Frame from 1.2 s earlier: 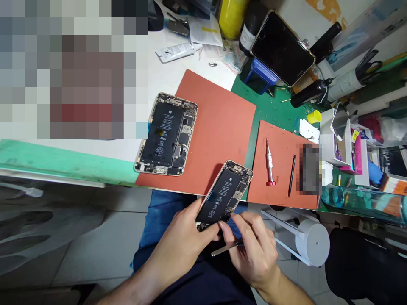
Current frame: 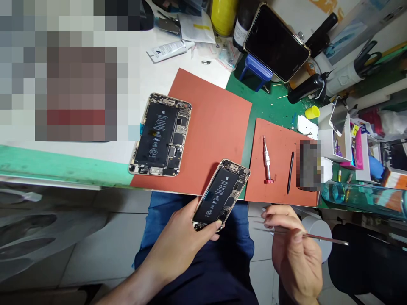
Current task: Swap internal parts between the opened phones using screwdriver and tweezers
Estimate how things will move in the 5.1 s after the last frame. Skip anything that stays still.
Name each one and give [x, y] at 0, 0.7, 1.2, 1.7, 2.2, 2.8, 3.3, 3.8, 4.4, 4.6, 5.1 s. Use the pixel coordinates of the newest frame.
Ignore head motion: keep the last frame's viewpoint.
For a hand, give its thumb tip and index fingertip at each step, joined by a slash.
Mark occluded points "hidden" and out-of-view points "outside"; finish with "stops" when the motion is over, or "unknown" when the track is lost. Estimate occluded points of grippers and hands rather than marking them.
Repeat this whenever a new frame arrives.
metal tweezers: [308, 236] [259, 196] [255, 194] [252, 194] [249, 190] [247, 186] [245, 188] [239, 185] [255, 220] [244, 225] [237, 223]
right hand: [292, 228]/[266, 223] [245, 203]/[246, 200] [242, 204]/[241, 200] [237, 203]/[236, 202] [237, 198]/[239, 198] [235, 197]/[236, 198] [231, 200]/[234, 203] [224, 201]/[227, 202] [244, 217]/[246, 216] [225, 219]/[237, 213] [226, 219]/[230, 208]

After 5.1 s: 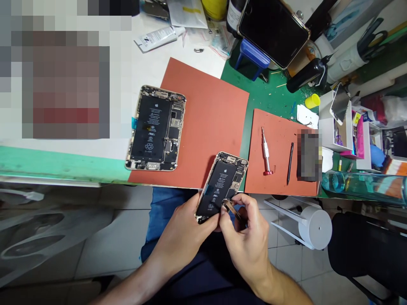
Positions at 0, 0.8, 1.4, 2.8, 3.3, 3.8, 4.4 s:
metal tweezers: [237, 214] [239, 218] [249, 218] [247, 219] [249, 214] [249, 212] [246, 212]
left hand: [223, 208]/[221, 201] [224, 210]/[222, 203] [228, 208]/[225, 203] [230, 205]/[224, 201] stops
right hand: [226, 211]/[230, 201] [228, 212]/[230, 206] [235, 208]/[235, 203] [231, 210]/[227, 209] [232, 206]/[234, 201] [234, 205]/[233, 203] [230, 207]/[234, 199]

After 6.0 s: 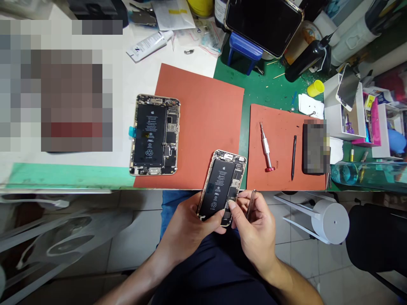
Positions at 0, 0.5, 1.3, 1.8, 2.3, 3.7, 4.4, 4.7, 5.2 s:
right hand: [233, 203]/[237, 198] [233, 202]/[237, 199] [232, 203]/[237, 199] [233, 203]/[237, 199] [233, 202]/[238, 199] [232, 203]/[233, 205] stops

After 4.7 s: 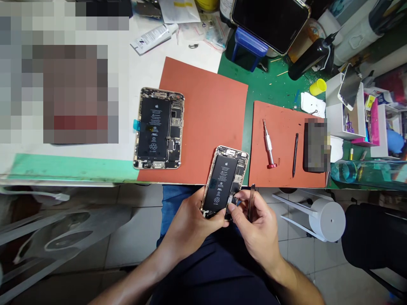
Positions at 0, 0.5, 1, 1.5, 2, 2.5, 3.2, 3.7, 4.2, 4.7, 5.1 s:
metal tweezers: [251, 203] [251, 201] [246, 209] [247, 205] [249, 201] [249, 202] [247, 205] [245, 208] [247, 202] [246, 200] [245, 197]
right hand: [232, 204]/[233, 199] [232, 202]/[232, 200] [233, 206]/[224, 201] [230, 206]/[227, 203] [230, 203]/[229, 202] [231, 204]/[229, 202] [231, 205]/[227, 201] [234, 206]/[225, 200] [232, 202]/[229, 200] stops

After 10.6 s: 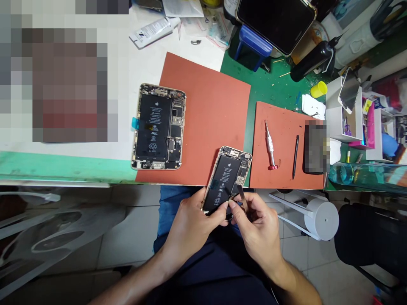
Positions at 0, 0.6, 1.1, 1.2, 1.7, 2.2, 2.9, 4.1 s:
metal tweezers: [245, 202] [244, 201] [242, 202] [242, 201] [242, 201] [251, 199] [264, 196] [258, 208]
left hand: [228, 200]/[225, 200] [228, 200]/[225, 199] [228, 200]/[225, 200] [228, 200]/[226, 200] [228, 200]/[226, 199] [233, 204]/[230, 199] [234, 199]/[232, 193] [231, 211]/[229, 196]

